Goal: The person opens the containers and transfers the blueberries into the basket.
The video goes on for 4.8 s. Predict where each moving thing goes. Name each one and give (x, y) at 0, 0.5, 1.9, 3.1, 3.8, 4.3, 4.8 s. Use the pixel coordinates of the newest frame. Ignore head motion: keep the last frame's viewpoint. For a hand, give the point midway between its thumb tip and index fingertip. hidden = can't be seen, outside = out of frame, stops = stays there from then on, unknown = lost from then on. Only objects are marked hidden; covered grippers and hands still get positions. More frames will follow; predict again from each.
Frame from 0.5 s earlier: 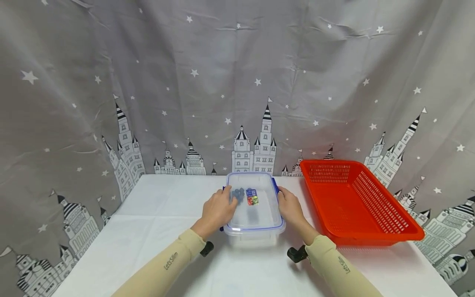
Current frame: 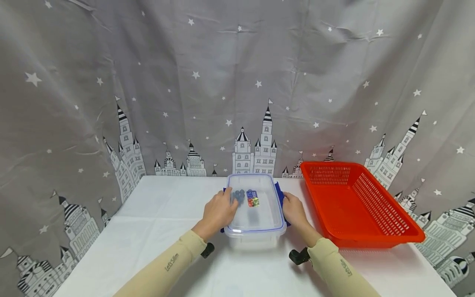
clear plastic lid with blue rim and sticker: (253, 202) (253, 202) (253, 198) (255, 193) (257, 189) (248, 181) (225, 174)
left hand: (224, 193) (221, 193) (223, 193) (224, 185) (224, 182) (213, 174) (189, 167)
right hand: (276, 194) (266, 193) (266, 190) (268, 185) (271, 182) (264, 173) (239, 168)

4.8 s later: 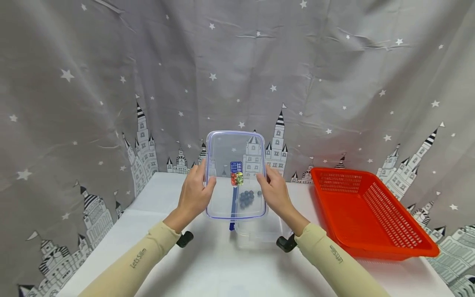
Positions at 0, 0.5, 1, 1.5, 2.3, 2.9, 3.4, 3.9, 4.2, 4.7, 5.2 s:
clear plastic lid with blue rim and sticker: (237, 175) (218, 176) (204, 181) (194, 191) (192, 203) (192, 207) stops
left hand: (202, 166) (184, 166) (171, 172) (164, 182) (162, 196) (162, 202) (163, 205) (170, 202) (183, 197) (207, 193) (221, 194)
right hand: (250, 170) (231, 173) (219, 174) (209, 189) (205, 202) (203, 206) (202, 207) (203, 201) (205, 199) (217, 192) (232, 192)

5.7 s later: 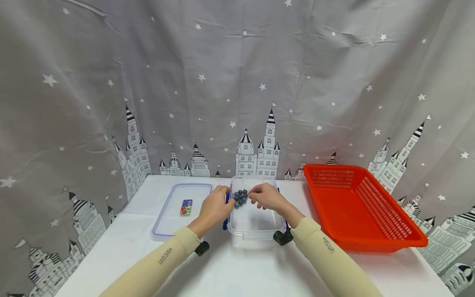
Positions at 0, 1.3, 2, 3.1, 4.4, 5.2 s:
right hand: (239, 195) (239, 177) (238, 181) (244, 193) stops

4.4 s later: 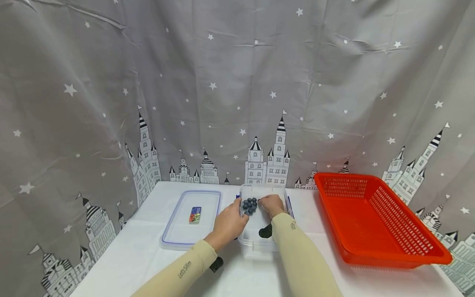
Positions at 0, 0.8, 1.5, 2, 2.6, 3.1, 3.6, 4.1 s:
blueberry: (260, 203) (260, 201) (259, 200) (257, 196) (255, 188) (255, 181) (268, 174) (287, 171)
right hand: (251, 202) (251, 201) (250, 200) (249, 196) (247, 189) (247, 181) (260, 175) (279, 172)

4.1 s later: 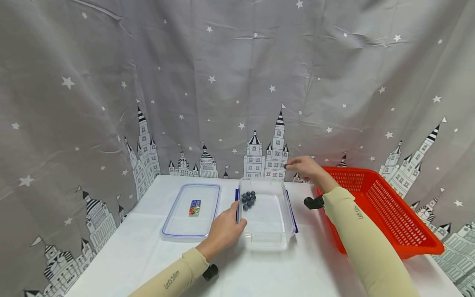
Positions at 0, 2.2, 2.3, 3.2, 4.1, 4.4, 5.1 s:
blueberry: (286, 166) (342, 198) (344, 199) (348, 203) hidden hidden hidden
right hand: (277, 166) (334, 200) (337, 202) (339, 205) (313, 174) (303, 168) (283, 165)

